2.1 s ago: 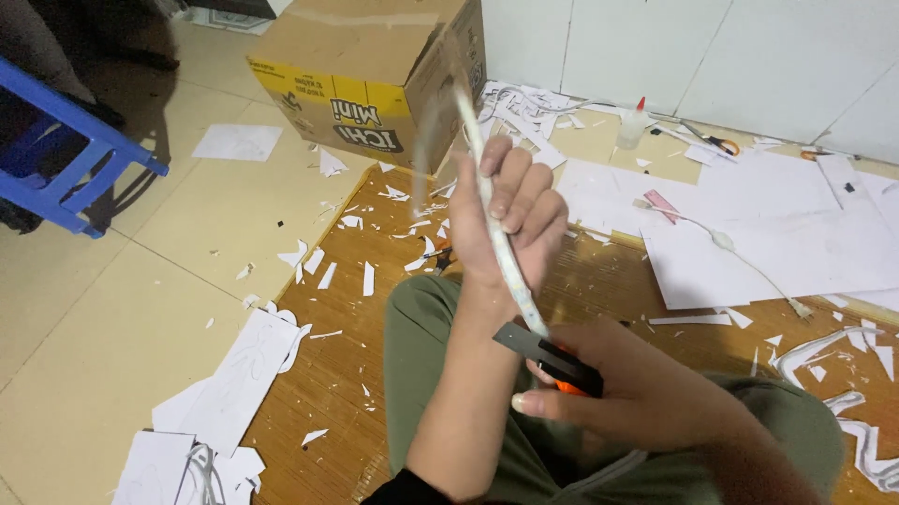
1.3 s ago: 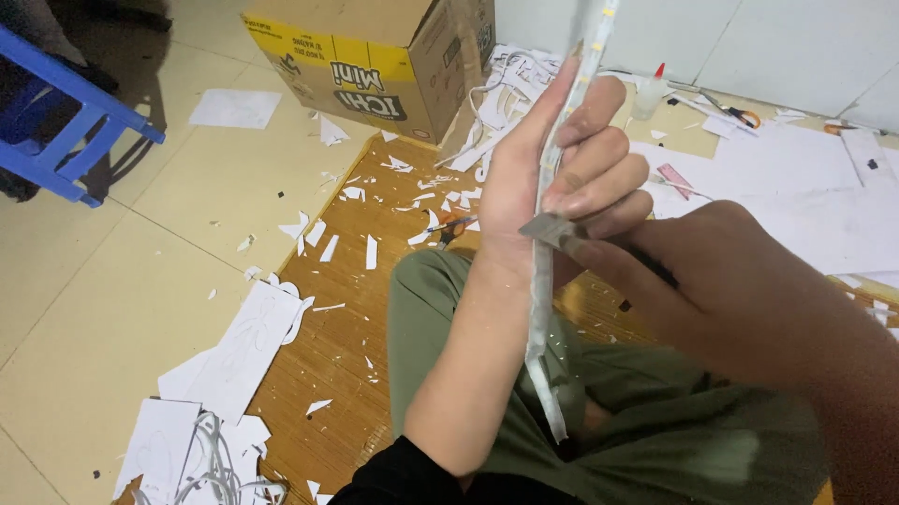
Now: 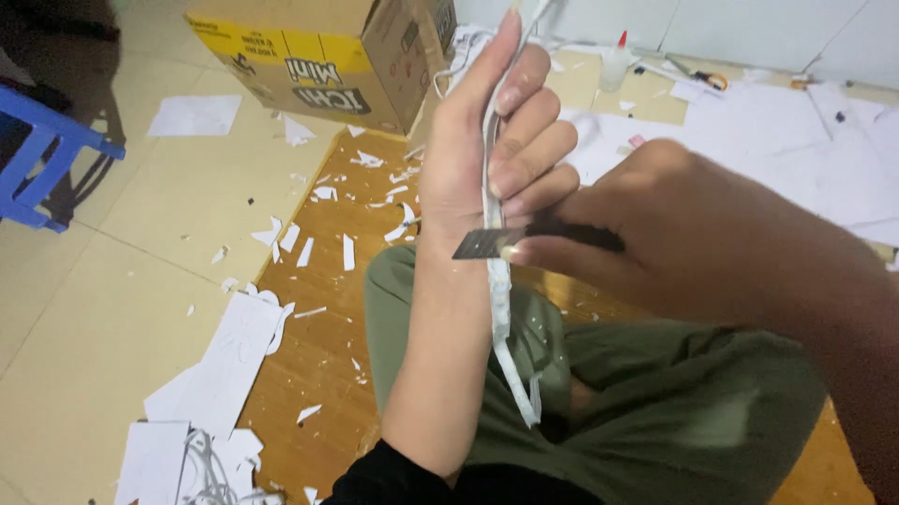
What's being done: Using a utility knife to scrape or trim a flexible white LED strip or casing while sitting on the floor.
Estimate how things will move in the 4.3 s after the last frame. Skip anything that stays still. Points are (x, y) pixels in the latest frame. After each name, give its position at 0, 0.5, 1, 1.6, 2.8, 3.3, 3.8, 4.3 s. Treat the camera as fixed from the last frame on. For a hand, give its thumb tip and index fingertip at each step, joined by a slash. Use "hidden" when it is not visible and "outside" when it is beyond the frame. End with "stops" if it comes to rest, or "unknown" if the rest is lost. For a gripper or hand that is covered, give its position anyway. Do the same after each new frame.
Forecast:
white flexible LED strip: (492, 203) (506, 169) (527, 160) (579, 151) (533, 181) (536, 171) (522, 191) (572, 185)
orange and black utility knife: (565, 234) (581, 202) (589, 208) (631, 198) (638, 188) (620, 222) (610, 263) (677, 242)
left hand: (499, 25)/(498, 104) (501, 2)/(499, 68) outside/(505, 62) (448, 42)/(537, 60) (442, 57)/(516, 119) (396, 91)/(476, 114) (434, 83)/(506, 139) (542, 68)/(584, 151)
right hand: (532, 260)/(583, 277) (546, 228)/(610, 243) (553, 259)/(596, 259) (582, 215)/(623, 241) (567, 219)/(617, 261) (574, 203)/(578, 180) (591, 224)/(567, 219) (634, 236)/(571, 229)

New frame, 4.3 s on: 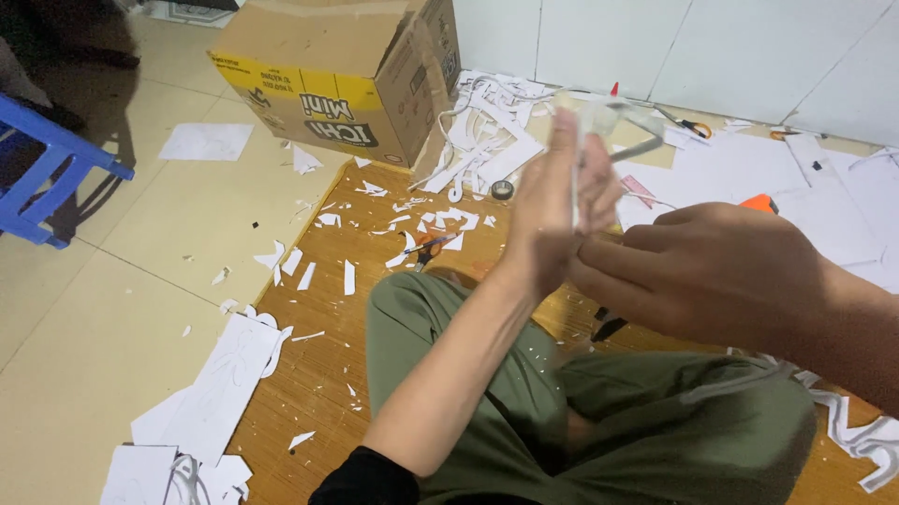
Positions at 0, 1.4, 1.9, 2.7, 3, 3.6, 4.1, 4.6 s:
white flexible LED strip: (577, 217) (547, 227) (581, 205) (556, 216) (571, 215) (565, 226) stops
orange and black utility knife: (674, 274) (634, 247) (631, 259) (602, 253) (607, 260) (598, 269) (599, 266) (597, 280)
left hand: (552, 112)/(589, 187) (562, 132)/(556, 186) (556, 143)/(581, 175) (575, 173)/(573, 185) (586, 170)/(582, 200) (586, 189)/(581, 205) stops
right hand: (635, 267)/(575, 258) (601, 254)/(598, 241) (595, 249)/(602, 241) (593, 242)/(596, 266) (589, 252)/(597, 269) (584, 269)/(582, 282) (582, 264)/(586, 280) (583, 284)/(593, 291)

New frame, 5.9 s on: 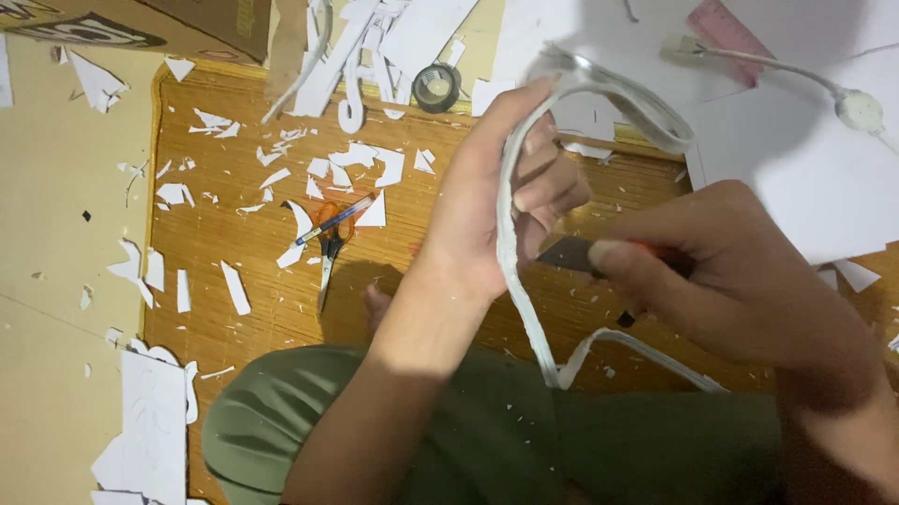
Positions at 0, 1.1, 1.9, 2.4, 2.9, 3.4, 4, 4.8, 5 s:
white flexible LED strip: (506, 238) (522, 229) (525, 241) (519, 229) (498, 184) (588, 156) (570, 131) (550, 153) (528, 161)
orange and black utility knife: (639, 258) (590, 270) (583, 253) (572, 234) (594, 252) (698, 217) (665, 214) (641, 220) (614, 236)
left hand: (531, 92)/(524, 143) (543, 100)/(548, 149) (544, 99)/(549, 148) (535, 101)/(538, 140) (441, 53)/(471, 92) (483, 48)/(530, 42) (476, 42)/(553, 34) (520, 84)/(562, 79) (504, 70)/(542, 84)
right hand: (608, 262)/(609, 292) (549, 271)/(579, 310) (564, 249)/(570, 288) (571, 247)/(559, 264) (544, 286)/(590, 292) (622, 261)/(646, 260) (601, 258)/(619, 252) (593, 237)/(573, 240) (570, 252)/(560, 254)

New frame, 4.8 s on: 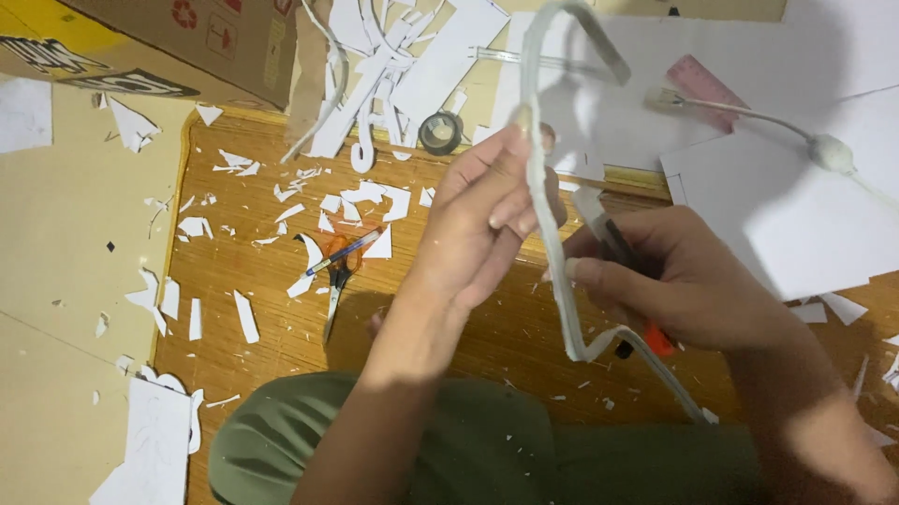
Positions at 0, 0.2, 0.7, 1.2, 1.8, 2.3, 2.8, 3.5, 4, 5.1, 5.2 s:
white flexible LED strip: (542, 203) (523, 211) (523, 212) (505, 205) (478, 204) (490, 206) (515, 233) (490, 242) (508, 238) (525, 238) (526, 240)
orange and black utility knife: (625, 262) (601, 276) (575, 282) (576, 270) (576, 267) (569, 273) (542, 329) (578, 286) (574, 277) (581, 257) (582, 258)
left hand: (515, 148)/(550, 144) (500, 138)/(532, 151) (507, 154)/(540, 173) (485, 118)/(526, 175) (460, 112)/(547, 160) (474, 122)/(558, 172) (463, 142)/(521, 159) (502, 141)/(494, 225) (520, 142)/(510, 221) (531, 143)/(592, 204) (536, 141)/(583, 204)
right hand: (583, 278)/(566, 280) (562, 290)/(554, 292) (532, 315)/(551, 313) (533, 289)/(555, 294) (536, 280)/(541, 297) (534, 289)/(534, 298) (496, 367)/(517, 371) (545, 277)/(554, 325) (547, 266)/(568, 298) (575, 229)/(569, 279) (573, 232)/(576, 267)

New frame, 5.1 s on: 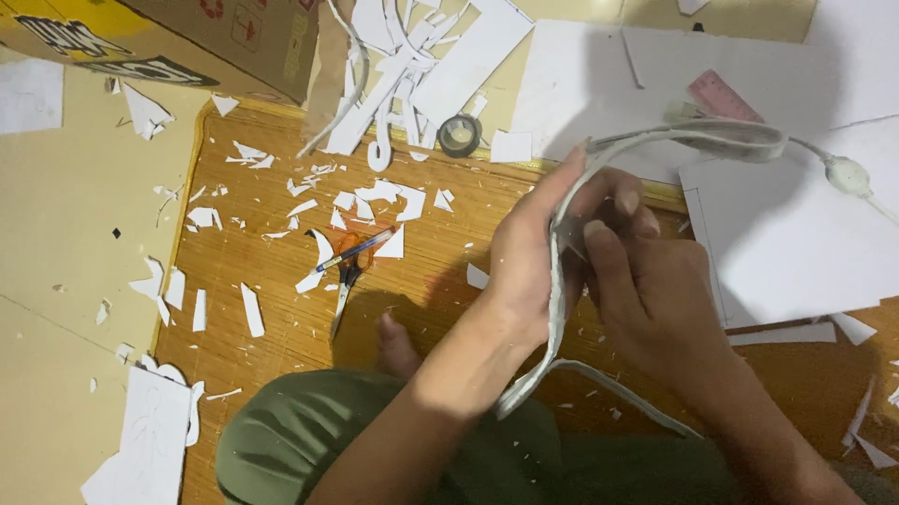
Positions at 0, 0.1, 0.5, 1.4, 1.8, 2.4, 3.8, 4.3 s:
white flexible LED strip: (555, 245) (555, 247) (555, 249) (540, 257) (534, 259) (550, 257) (551, 260) (545, 263)
orange and black utility knife: (604, 267) (605, 268) (606, 270) (592, 282) (582, 301) (598, 285) (598, 282) (585, 297)
left hand: (568, 151)/(626, 215) (574, 149)/(617, 214) (577, 154)/(579, 220) (564, 157)/(539, 227) (559, 158)/(537, 215) (578, 156)/(553, 225) (581, 155)/(569, 216) (574, 156)/(562, 210)
right hand: (601, 239)/(589, 287) (598, 241)/(597, 276) (594, 246)/(597, 286) (577, 267)/(586, 308) (559, 285)/(557, 279) (588, 258)/(587, 296) (581, 263)/(592, 298) (555, 293)/(573, 296)

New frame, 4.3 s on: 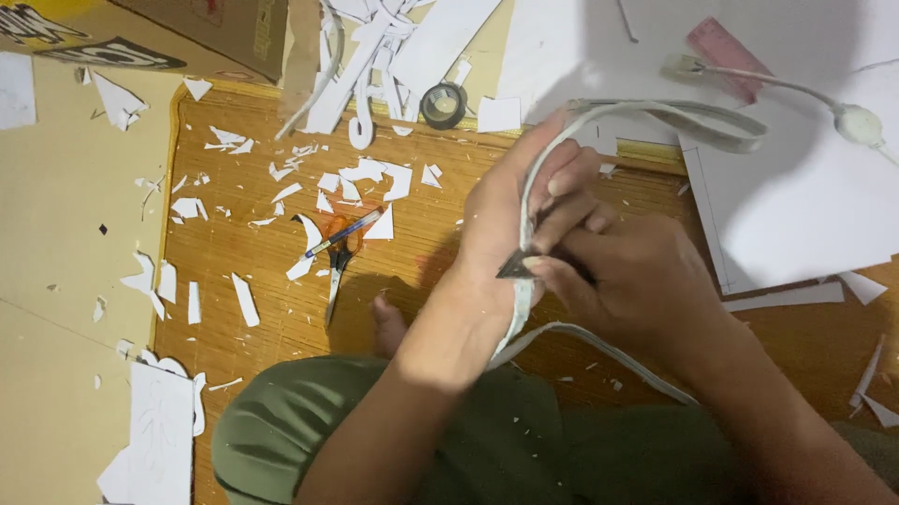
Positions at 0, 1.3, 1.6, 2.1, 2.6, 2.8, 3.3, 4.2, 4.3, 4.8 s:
white flexible LED strip: (525, 236) (535, 233) (525, 234) (524, 234) (513, 236) (500, 232) (483, 225) (540, 219) (517, 222) (502, 232)
orange and black utility knife: (573, 268) (582, 270) (570, 269) (573, 274) (569, 277) (558, 282) (524, 332) (593, 274) (610, 288) (596, 264)
left hand: (550, 117)/(540, 178) (557, 120)/(568, 173) (519, 115)/(515, 185) (513, 104)/(526, 164) (476, 106)/(504, 152) (433, 102)/(476, 139) (414, 95)/(448, 125) (496, 96)/(546, 144) (471, 85)/(524, 135) (458, 76)/(522, 136)
right hand: (541, 266)/(562, 268) (548, 258)/(573, 283) (541, 263)/(540, 243) (544, 260)/(560, 278) (539, 264)/(569, 295) (532, 253)/(558, 314) (486, 324)/(525, 349) (549, 296)/(539, 316) (609, 256)/(559, 311) (559, 246)/(574, 279)

